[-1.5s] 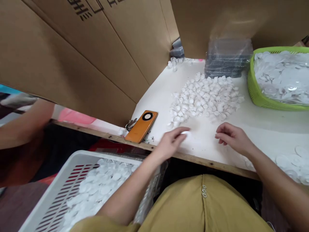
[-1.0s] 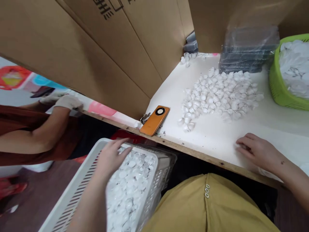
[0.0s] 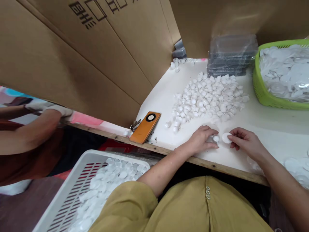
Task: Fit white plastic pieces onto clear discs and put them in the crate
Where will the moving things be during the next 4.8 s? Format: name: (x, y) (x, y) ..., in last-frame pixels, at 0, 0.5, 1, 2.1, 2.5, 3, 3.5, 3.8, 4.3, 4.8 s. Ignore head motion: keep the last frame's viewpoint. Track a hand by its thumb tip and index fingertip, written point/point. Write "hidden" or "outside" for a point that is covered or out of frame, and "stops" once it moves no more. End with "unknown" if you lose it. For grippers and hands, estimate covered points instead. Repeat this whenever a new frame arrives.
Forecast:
round plastic disc: (227, 138) (215, 139) (215, 138) hidden hidden hidden hidden hidden hidden hidden
round plastic disc: hidden hidden hidden hidden (226, 139) (225, 133) (214, 134) (207, 133) stops
left hand: (218, 147)/(218, 134) (218, 144)/(217, 139) (217, 142)/(216, 135) (122, 159)/(121, 157) (176, 134)/(179, 129) (207, 135)/(208, 128) (208, 139)/(208, 134) (209, 138)/(206, 135) (208, 141)/(207, 134) (208, 138)/(207, 129)
right hand: (226, 135)/(229, 137) (213, 138)/(219, 138) (213, 138)/(219, 137) (289, 137)/(292, 141) (227, 140)/(227, 135) (225, 132)/(226, 129) (212, 131)/(216, 133) (205, 131)/(210, 132) stops

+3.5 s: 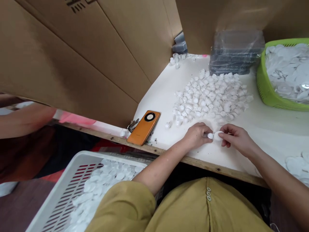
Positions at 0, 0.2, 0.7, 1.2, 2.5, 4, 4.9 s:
round plastic disc: (219, 136) (211, 135) (211, 136) (211, 135) hidden hidden hidden
round plastic disc: hidden hidden hidden hidden hidden (238, 140) (215, 138)
left hand: (211, 141)/(212, 135) (212, 140)/(209, 136) (211, 143)/(211, 136) (212, 140)/(210, 130) (149, 146)/(148, 143) (217, 136)/(219, 130) (219, 142)/(215, 138)
right hand: (218, 134)/(221, 135) (208, 133)/(213, 133) (209, 134)/(214, 134) (210, 134)/(213, 132) (291, 164)/(289, 154) (239, 141)/(235, 137) (214, 137)/(220, 137)

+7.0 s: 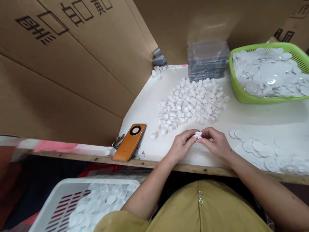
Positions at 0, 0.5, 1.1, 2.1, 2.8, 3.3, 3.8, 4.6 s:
round plastic disc: hidden (241, 134) (238, 134) (198, 145) (196, 145) (197, 144) (180, 156) hidden
right hand: (198, 139)/(201, 137) (239, 136)/(242, 132) (238, 138)/(238, 133) (196, 144)/(202, 143) (195, 145)/(200, 143) (194, 145)/(199, 140) (206, 143)/(210, 143) (232, 139)/(233, 135)

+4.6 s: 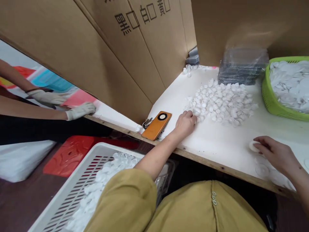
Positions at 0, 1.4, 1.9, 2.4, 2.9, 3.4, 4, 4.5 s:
round plastic disc: (255, 146) (219, 144) (145, 161) hidden hidden hidden hidden hidden
round plastic disc: hidden hidden hidden (263, 148) (251, 138) (221, 140) (219, 141) (218, 140)
left hand: (193, 124)/(195, 123) (220, 149)/(216, 143) (148, 163)/(145, 162) (187, 128)/(184, 122) (204, 143)/(206, 141) (218, 146)/(219, 141) (221, 148)/(218, 141) (220, 145)/(218, 139)
right hand: (255, 145)/(255, 142) (217, 144)/(222, 141) (262, 148)/(266, 148) (263, 148)/(266, 146) (248, 137)/(250, 138) (218, 138)/(223, 141) (215, 139)/(222, 139) (216, 140)/(220, 137)

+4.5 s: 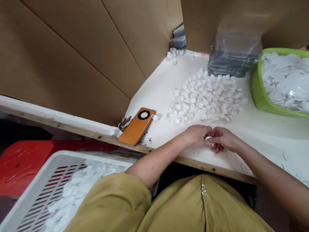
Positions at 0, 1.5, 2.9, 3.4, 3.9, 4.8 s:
round plastic disc: hidden (247, 145) (212, 140) (210, 138) (126, 161) hidden
left hand: (211, 145)/(209, 139) (211, 132)/(212, 131) (215, 146)/(210, 139) (212, 143)/(209, 138) (129, 164)/(127, 160) (196, 124)/(197, 120)
right hand: (207, 140)/(211, 137) (245, 145)/(244, 146) (208, 138)/(215, 139) (209, 138)/(214, 135) (282, 152)/(291, 154) (233, 140)/(232, 135)

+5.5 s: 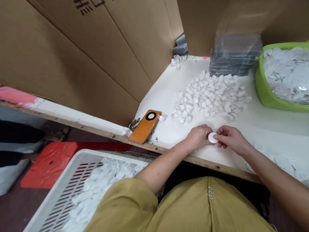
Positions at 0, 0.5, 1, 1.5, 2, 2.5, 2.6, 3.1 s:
round plastic disc: (213, 137) (213, 140) (214, 142) (213, 136) (196, 143) hidden hidden hidden
left hand: (216, 143)/(212, 137) (218, 149)/(215, 145) (216, 146)/(214, 142) (214, 142)/(212, 136) (195, 146)/(196, 143) (109, 186)/(110, 180) (133, 170)/(134, 162) (195, 142)/(196, 131)

